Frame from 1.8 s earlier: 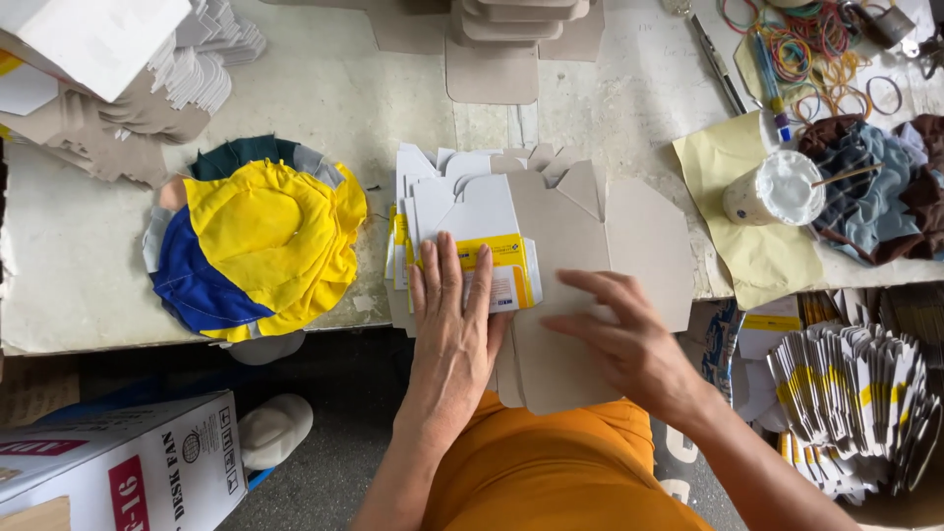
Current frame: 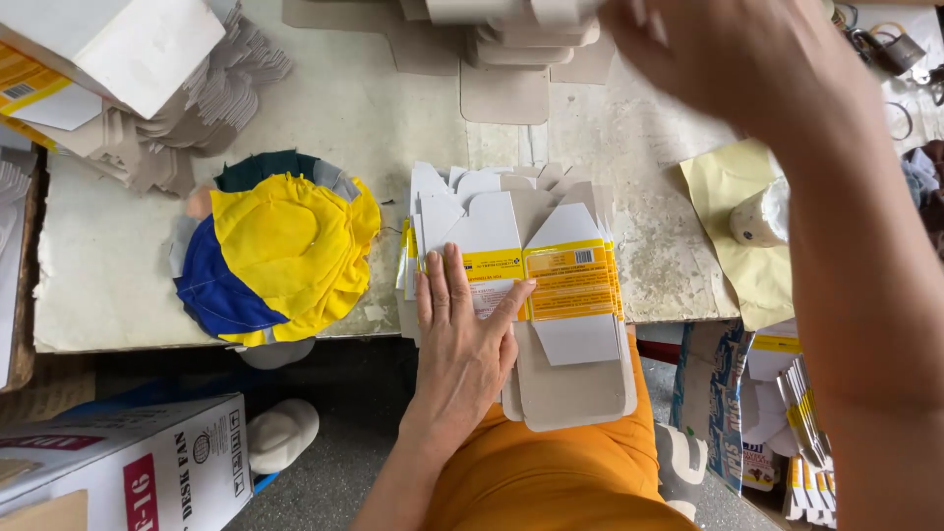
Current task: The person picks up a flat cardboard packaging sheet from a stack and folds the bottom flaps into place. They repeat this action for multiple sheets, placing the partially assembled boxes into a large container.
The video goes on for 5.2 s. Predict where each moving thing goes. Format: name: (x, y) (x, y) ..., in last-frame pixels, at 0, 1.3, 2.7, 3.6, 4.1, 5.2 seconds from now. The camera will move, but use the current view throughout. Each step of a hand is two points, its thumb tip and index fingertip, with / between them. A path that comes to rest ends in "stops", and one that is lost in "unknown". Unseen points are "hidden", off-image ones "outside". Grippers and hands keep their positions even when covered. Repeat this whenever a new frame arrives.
cardboard box blank with yellow print: (509, 9) (555, 287) (572, 302) (563, 296) (564, 297) (547, 292)
left hand: (511, 323)/(528, 279) (507, 315)/(478, 243) (533, 342)/(500, 269) (542, 330)/(497, 258) (543, 332)/(498, 261) (530, 318)/(483, 249)
right hand: (629, 16)/(651, 4) (561, 283)/(622, 208) (851, 253)/(813, 210) (587, 283)/(566, 274) (592, 277)/(561, 262) (605, 286)/(672, 181)

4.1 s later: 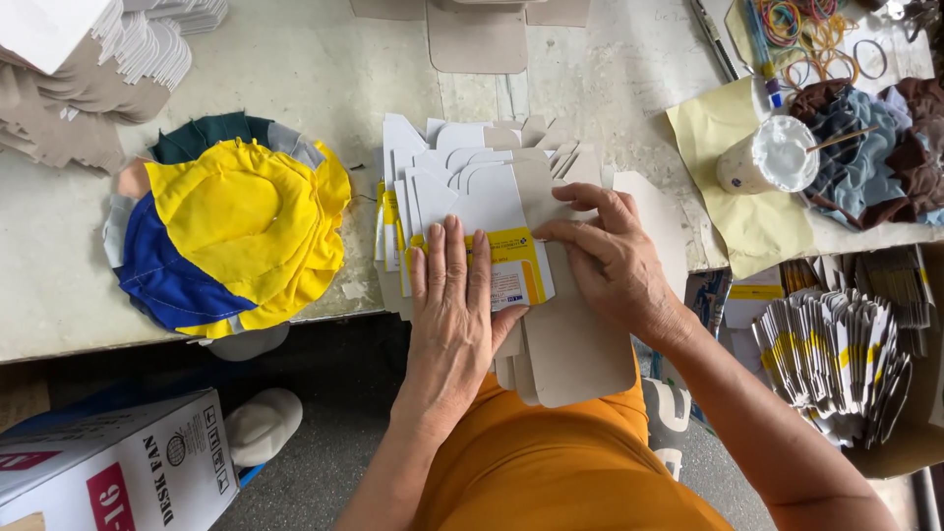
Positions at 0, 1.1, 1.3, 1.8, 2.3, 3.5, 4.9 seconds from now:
cardboard box blank with yellow print: (549, 270) (532, 266) (525, 256) (526, 264) (522, 255) hidden hidden
cardboard box blank with yellow print: hidden hidden hidden hidden outside (532, 262) (537, 258)
left hand: (528, 308)/(476, 235) (515, 294)/(459, 224) (520, 300)/(460, 221) (520, 307)/(521, 252) (517, 300)/(518, 246) (466, 288)/(443, 220) (504, 293)/(460, 228)
right hand: (577, 246)/(544, 232) (593, 256)/(661, 136) (546, 253)/(562, 173) unknown

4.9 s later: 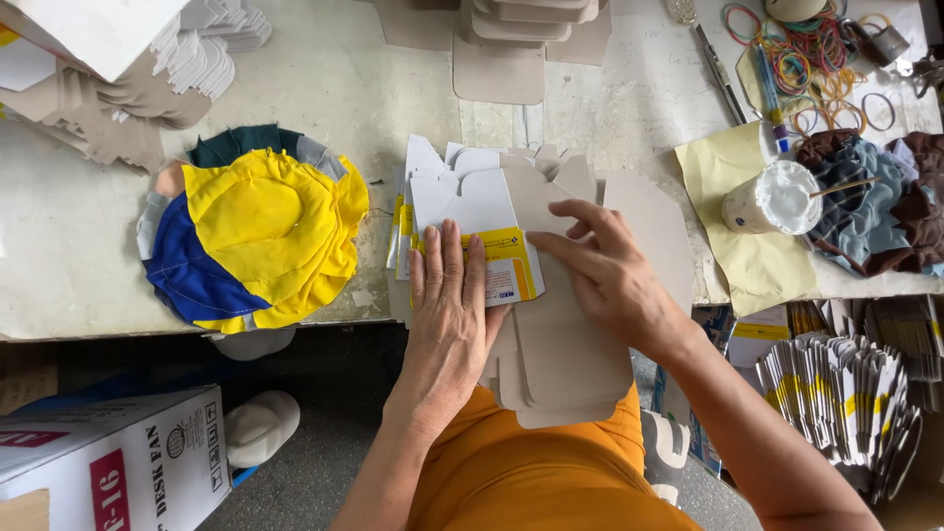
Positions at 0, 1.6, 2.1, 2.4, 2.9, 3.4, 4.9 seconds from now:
cardboard box blank with yellow print: hidden hidden hidden (504, 280) (498, 288) (542, 282) (556, 306)
left hand: (509, 306)/(472, 240) (528, 333)/(529, 282) (528, 331)/(528, 283) (492, 365)/(492, 343) (428, 358)/(427, 353) (508, 318)/(475, 246) (532, 342)/(496, 276)

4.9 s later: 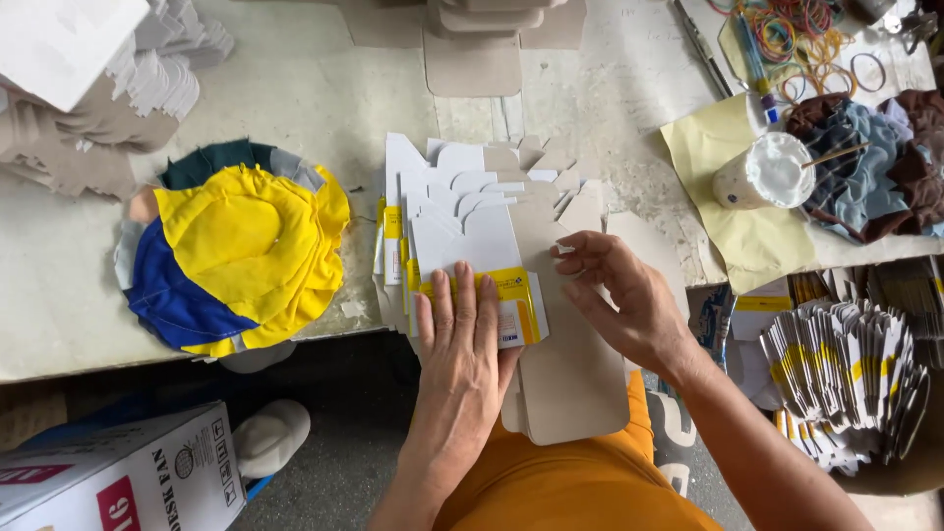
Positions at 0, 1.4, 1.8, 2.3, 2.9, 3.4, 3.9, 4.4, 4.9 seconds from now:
cardboard box blank with yellow print: (546, 310) (549, 302) (554, 294) (521, 290) (521, 290) (518, 296) hidden hidden hidden
cardboard box blank with yellow print: hidden hidden hidden hidden outside outside (499, 292) (520, 292) (545, 285)
left hand: (524, 348)/(483, 283) (524, 341)/(481, 276) (516, 331)/(481, 277) (515, 339)/(518, 285) (525, 339)/(522, 290) (521, 339)/(519, 292) (487, 359)/(484, 343) (447, 336)/(438, 310) (523, 325)/(467, 248)
right hand: (572, 287)/(566, 246) (610, 353)/(577, 339) (700, 280)/(765, 174) (549, 254)/(553, 151) outside outside (544, 309)/(551, 224) (536, 308)/(565, 219) (568, 250)/(546, 236)

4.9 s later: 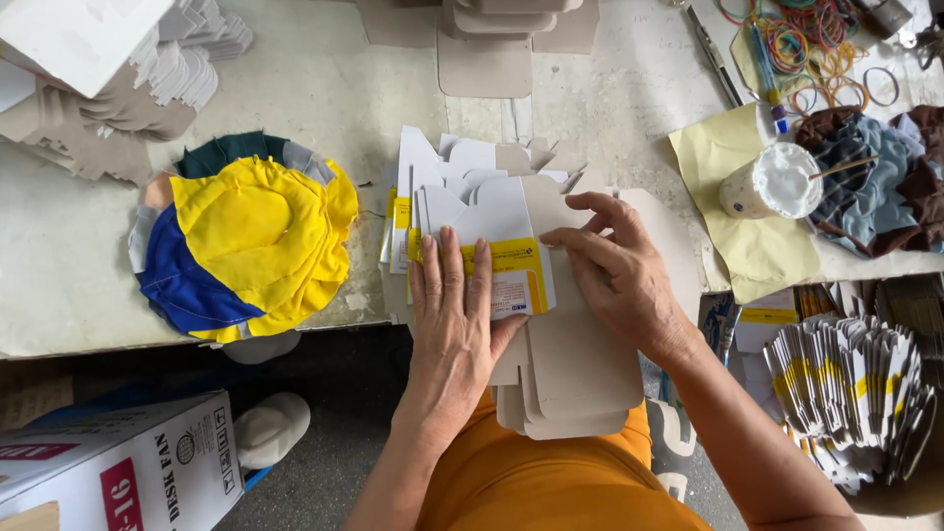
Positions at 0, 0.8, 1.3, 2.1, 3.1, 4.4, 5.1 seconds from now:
cardboard box blank with yellow print: (549, 283) (548, 283) (553, 282) (562, 288) (519, 290) hidden hidden
cardboard box blank with yellow print: hidden hidden hidden hidden outside (503, 280) (567, 292)
left hand: (526, 322)/(473, 245) (528, 318)/(472, 245) (526, 317)/(476, 246) (521, 323)/(474, 250) (475, 303)/(507, 266) (442, 354)/(446, 323) (523, 331)/(514, 266)
right hand: (572, 250)/(552, 235) (575, 278)/(540, 254) (586, 269)/(600, 195) (684, 272)/(789, 147) (512, 0)/outside (525, 302)/(554, 218) (825, 231)/(786, 189)

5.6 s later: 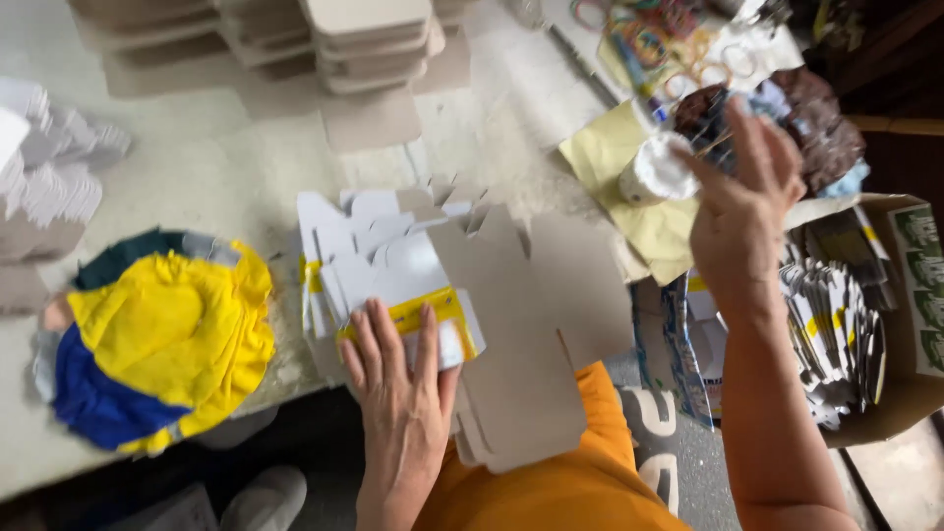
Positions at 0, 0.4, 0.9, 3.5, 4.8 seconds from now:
cardboard box blank with yellow print: (479, 324) (467, 334) (457, 331) (449, 329) (445, 338)
cardboard box blank with yellow print: hidden hidden hidden (330, 20) outside
left hand: (454, 366)/(421, 308) (455, 366)/(416, 309) (460, 364)/(418, 307) (451, 371)/(455, 328) (438, 372)/(445, 330)
right hand: (708, 185)/(661, 168) (486, 302)/(456, 290) (502, 333)/(466, 322) (396, 18)/(401, 5) (375, 63)/outside

